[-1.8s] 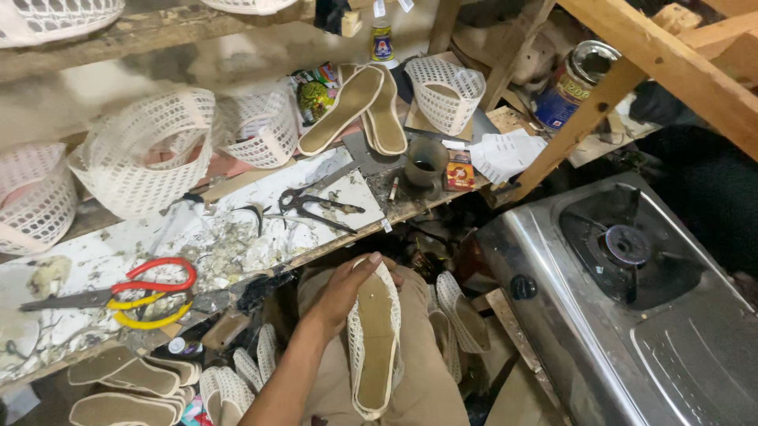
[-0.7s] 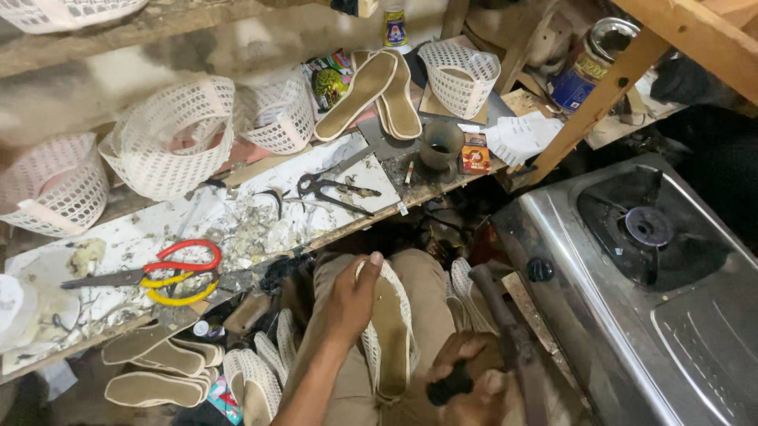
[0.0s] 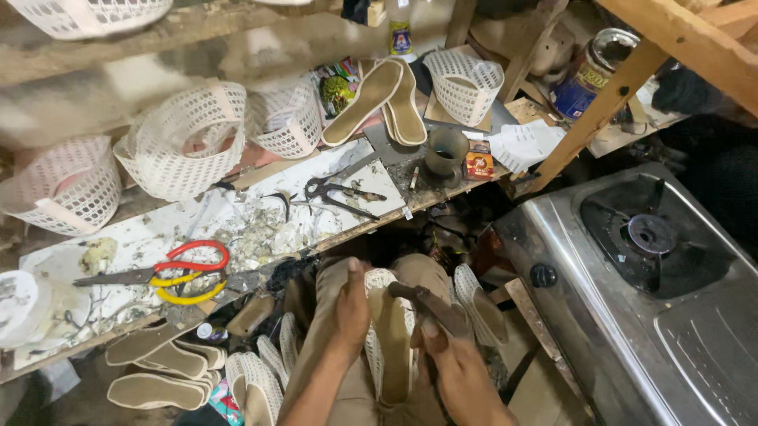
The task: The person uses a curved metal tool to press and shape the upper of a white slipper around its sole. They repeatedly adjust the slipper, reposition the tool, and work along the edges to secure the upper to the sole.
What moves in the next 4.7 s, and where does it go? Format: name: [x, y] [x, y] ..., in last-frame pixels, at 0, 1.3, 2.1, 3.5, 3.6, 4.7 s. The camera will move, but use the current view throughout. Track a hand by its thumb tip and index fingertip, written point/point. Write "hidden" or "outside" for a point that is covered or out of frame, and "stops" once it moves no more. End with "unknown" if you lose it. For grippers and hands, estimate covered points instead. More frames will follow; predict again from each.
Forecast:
white mesh slipper on a last: [390, 335] [405, 337] [402, 330] [365, 311] [362, 311] [359, 346]
cobbler's hammer with black grip: [431, 310] [468, 306] [412, 357] [449, 324] [429, 314] hidden
left hand: [350, 263]/[364, 264] [400, 263]/[426, 269] [374, 248]/[425, 276] [342, 254]/[398, 253] [335, 244]/[395, 244] [266, 261]/[319, 259]
right hand: [441, 330]/[429, 325] [466, 316]/[444, 312] [423, 382]/[422, 356] [467, 344]/[451, 316] [442, 346]/[430, 292] [396, 382]/[397, 341]

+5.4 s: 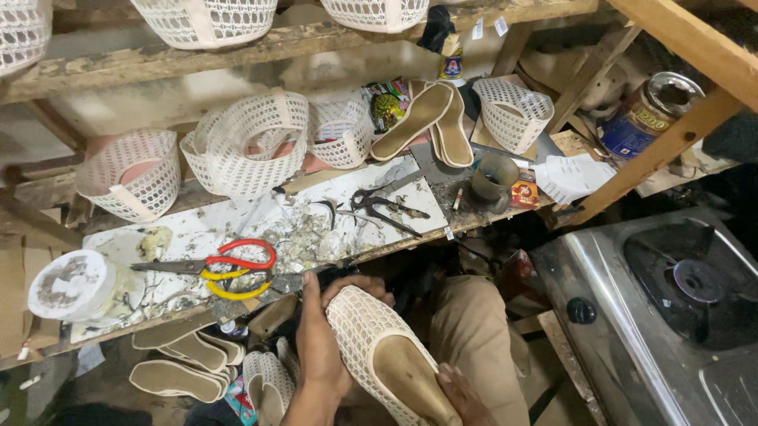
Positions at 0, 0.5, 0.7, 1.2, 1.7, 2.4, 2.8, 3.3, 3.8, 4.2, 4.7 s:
white mesh slipper on a last: [388, 361] [383, 351] [402, 365] [386, 310] [396, 315] [384, 312] [449, 341] outside [507, 324] [456, 340] [403, 333]
left hand: [305, 280]/[366, 288] [294, 282]/[342, 276] [313, 304]/[346, 298] [393, 343]/[360, 276] [414, 302]/[394, 245] [398, 302]/[372, 241] [444, 291]/[440, 265] [399, 302]/[404, 298] [456, 294]/[450, 259] [417, 305]/[414, 281] [404, 324]/[387, 281]
right hand: [419, 404]/[429, 357] [441, 410]/[439, 358] [456, 387]/[455, 351] [390, 378]/[385, 275] [402, 278]/[391, 241] [406, 284]/[402, 246] [498, 372]/[447, 354] [738, 349]/outside [514, 382]/[559, 335] [469, 382]/[503, 335] [432, 370]/[431, 321]

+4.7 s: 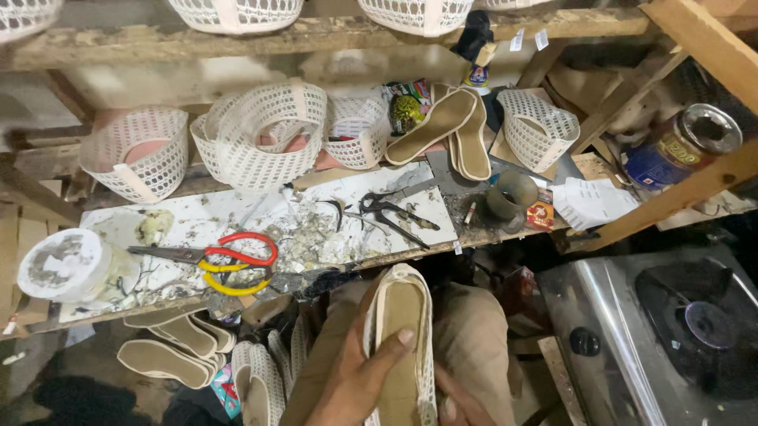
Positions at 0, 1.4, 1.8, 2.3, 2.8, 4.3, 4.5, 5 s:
white mesh slipper on a last: [400, 346] [384, 410] [390, 411] [402, 422] outside [363, 382] [376, 368] [365, 361]
left hand: [403, 340]/[390, 291] [393, 404]/[398, 369] [390, 405]/[394, 389] [403, 424]/[405, 399] outside/[411, 353] [341, 332]/[325, 300] [313, 368]/[329, 299] [352, 383]/[344, 335]
right hand: [426, 386]/[429, 335] [415, 399]/[407, 379] [425, 382]/[400, 360] [411, 413]/[386, 376] [438, 411]/[408, 390] [383, 418]/[381, 362] [394, 390]/[391, 349] [438, 275]/[441, 250]

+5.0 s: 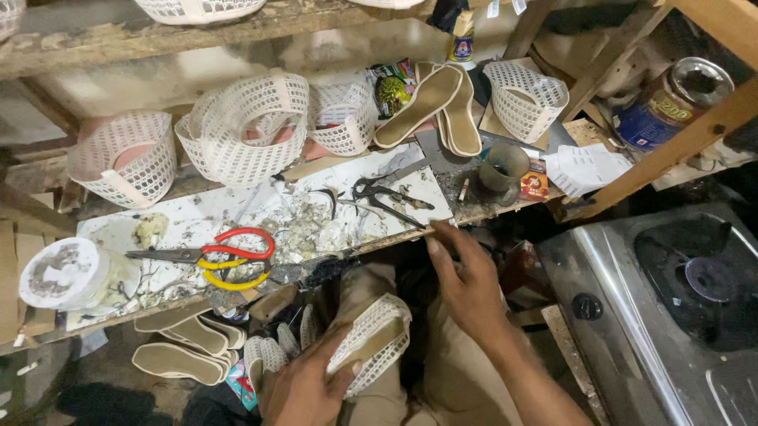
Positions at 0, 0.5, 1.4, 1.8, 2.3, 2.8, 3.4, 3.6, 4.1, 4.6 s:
white mesh slipper on a last: [371, 344] [358, 353] [370, 331] [366, 333] [360, 334] [371, 327] [352, 346] [359, 344] [362, 347] [350, 364]
cobbler's hammer with black grip: hidden hidden hidden outside outside outside outside outside outside [380, 416]
dark metal pincers: [387, 198] [382, 187] [371, 350] [356, 353] [377, 363] [395, 397] [361, 394] [363, 390] outside outside
left hand: [359, 366]/[348, 320] [322, 353]/[324, 339] [352, 355]/[344, 322] [336, 364]/[338, 321] [342, 348]/[335, 309] [378, 333]/[364, 298] [322, 366]/[325, 333] [329, 368]/[332, 332] [334, 354]/[337, 323] [321, 319]/[351, 318]
right hand: [435, 253]/[437, 229] [391, 197]/[404, 190] [385, 378]/[394, 369] [389, 381]/[376, 356] [408, 391]/[394, 367] [401, 425]/[396, 402] [372, 422]/[362, 385] [365, 409]/[362, 393] outside outside/[371, 412]

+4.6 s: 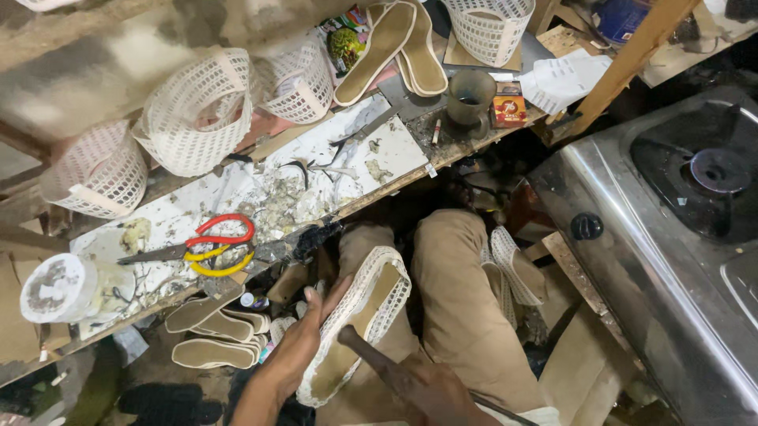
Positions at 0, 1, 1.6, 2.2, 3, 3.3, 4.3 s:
white mesh slipper on a last: [354, 325] [347, 326] [345, 292] [359, 312] [362, 318] [361, 289] [360, 286]
cobbler's hammer with black grip: [385, 367] outside stops
dark metal pincers: [497, 408] [497, 408] [444, 376] [384, 320] [305, 331] [355, 303] [367, 309]
left hand: [315, 288]/[350, 282] [363, 293]/[357, 263] [322, 287]/[272, 253] [365, 324]/[319, 293] [343, 360]/[332, 326] [348, 325]/[334, 291] [350, 322]/[327, 285]
right hand: [397, 383]/[387, 366] [400, 420]/[385, 405] [453, 384]/[457, 358] [426, 353]/[419, 319] [368, 314]/[349, 302] [383, 318]/[391, 289] [407, 313]/[399, 296]

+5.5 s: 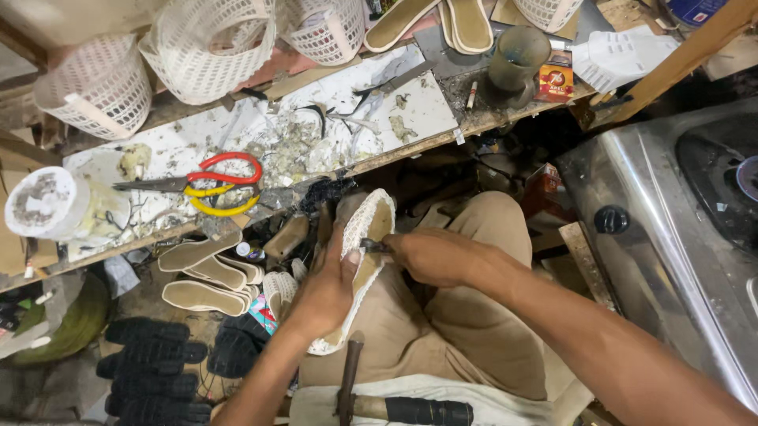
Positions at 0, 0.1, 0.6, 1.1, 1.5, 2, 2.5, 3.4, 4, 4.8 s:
white mesh slipper on a last: [359, 263] [369, 241] [378, 245] [428, 295] [420, 285] [422, 272] [427, 260] [425, 261] [406, 252] [445, 286]
dark metal pincers: [374, 246] [376, 248] [399, 262] [459, 357] [459, 357] [459, 357] [459, 357] [459, 357] [459, 357] hidden
left hand: [356, 254]/[337, 220] [361, 264]/[340, 227] [367, 247]/[354, 239] [423, 297]/[426, 257] [402, 294]/[402, 255] [388, 291]/[374, 247] [395, 283]/[373, 236] [393, 287]/[373, 240] [343, 248]/[364, 234] [406, 230]/[443, 233]
right hand: [401, 261]/[392, 256] [408, 255]/[403, 251] [428, 277]/[425, 266] [439, 281]/[431, 243] [431, 283]/[433, 255] [421, 266]/[416, 246] [406, 294]/[402, 231] [395, 278]/[386, 228] [428, 289]/[431, 233] [480, 264]/[444, 272]

